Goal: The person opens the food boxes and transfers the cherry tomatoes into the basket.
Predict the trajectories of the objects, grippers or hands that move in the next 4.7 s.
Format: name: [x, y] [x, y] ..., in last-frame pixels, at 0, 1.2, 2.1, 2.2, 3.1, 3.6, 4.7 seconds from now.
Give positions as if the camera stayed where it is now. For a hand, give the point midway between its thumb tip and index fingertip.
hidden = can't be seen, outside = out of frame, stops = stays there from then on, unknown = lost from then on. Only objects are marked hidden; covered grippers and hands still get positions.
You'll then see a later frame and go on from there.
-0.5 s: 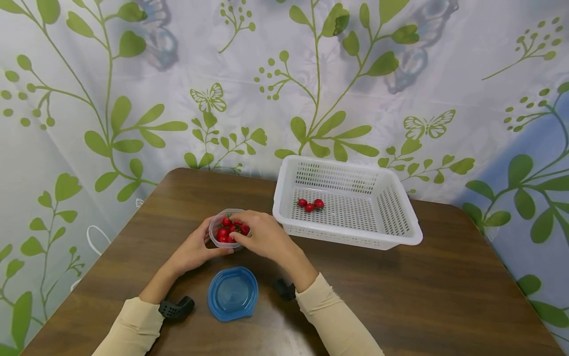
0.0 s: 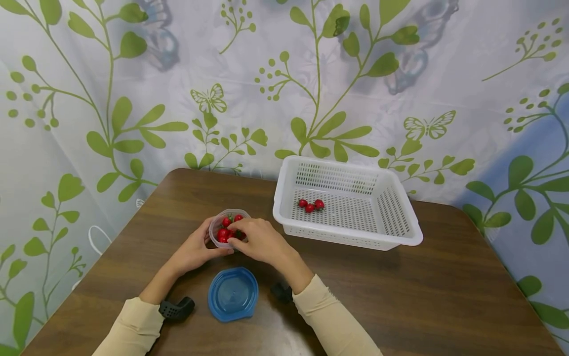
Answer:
red cherry tomato: hidden [243, 233] [254, 206] [258, 203] [306, 183] [330, 182] [346, 189]
right hand: [231, 237] [231, 234] [255, 209] [258, 205] [307, 184] [332, 182] [349, 188]

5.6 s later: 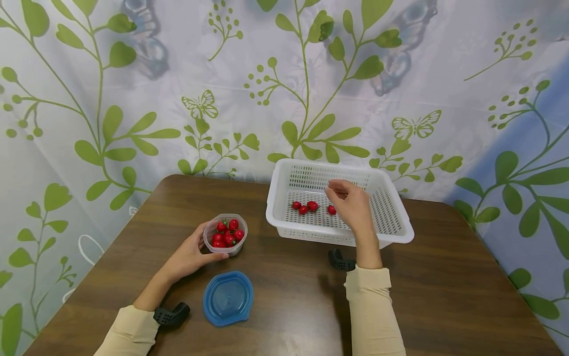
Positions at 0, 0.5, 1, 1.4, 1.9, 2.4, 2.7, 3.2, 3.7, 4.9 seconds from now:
right hand: [333, 187] [313, 186] [291, 191] [267, 201] [247, 214] [232, 226] [225, 233] [223, 241] stops

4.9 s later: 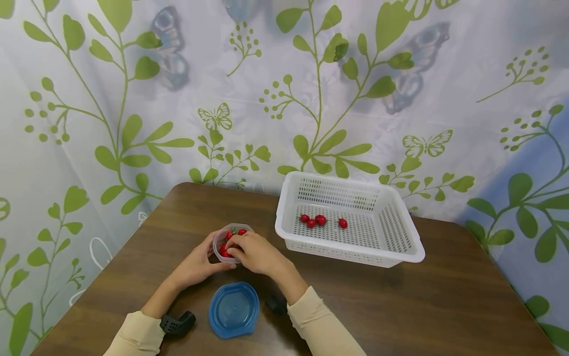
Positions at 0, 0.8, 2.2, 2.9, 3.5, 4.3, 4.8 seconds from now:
red cherry tomato: hidden hidden [242, 245] [240, 233] [255, 221] [294, 204] [319, 200]
right hand: [230, 253] [226, 255] [229, 247] [238, 235] [255, 225] [295, 205] [321, 200]

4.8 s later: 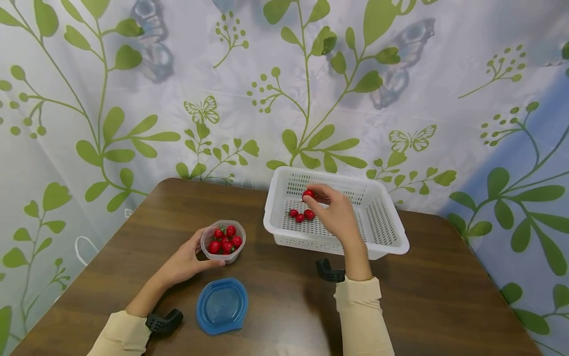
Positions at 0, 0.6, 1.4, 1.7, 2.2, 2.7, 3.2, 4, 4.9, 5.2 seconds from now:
red cherry tomato: [308, 195] [317, 200] [317, 203] [305, 230] hidden hidden hidden hidden hidden hidden
right hand: [309, 195] [319, 200] [318, 203] [317, 204] [315, 200] [298, 198] [267, 205] [227, 228] [219, 245] [219, 242]

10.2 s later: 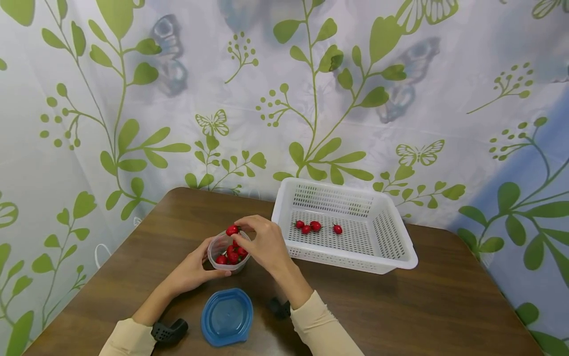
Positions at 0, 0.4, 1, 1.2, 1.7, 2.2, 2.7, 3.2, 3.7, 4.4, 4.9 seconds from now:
red cherry tomato: [233, 230] [248, 216] [283, 200] [294, 197] [320, 196] [322, 206] [311, 239] stops
right hand: [237, 231] [253, 218] [289, 202] [301, 199] [328, 198] [335, 199] [326, 199] [301, 202] [278, 210] [237, 232] [225, 248]

